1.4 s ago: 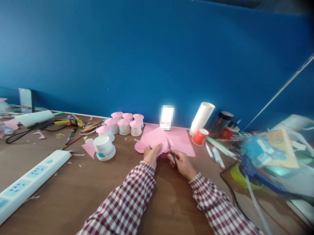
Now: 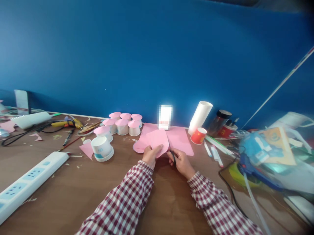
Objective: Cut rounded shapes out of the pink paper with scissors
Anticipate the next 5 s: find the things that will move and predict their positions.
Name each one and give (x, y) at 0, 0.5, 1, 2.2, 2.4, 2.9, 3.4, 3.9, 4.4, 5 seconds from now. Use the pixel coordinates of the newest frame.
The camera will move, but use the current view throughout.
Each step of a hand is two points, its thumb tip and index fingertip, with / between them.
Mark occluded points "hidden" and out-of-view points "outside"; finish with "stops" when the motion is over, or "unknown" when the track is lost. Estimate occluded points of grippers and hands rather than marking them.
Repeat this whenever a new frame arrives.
black-handled scissors: (171, 151) (177, 149) (175, 149) (172, 148) stops
right hand: (168, 153)/(167, 156) (172, 148)/(171, 147) (171, 149)/(169, 149) (168, 150)/(167, 149) (168, 151)/(166, 149) stops

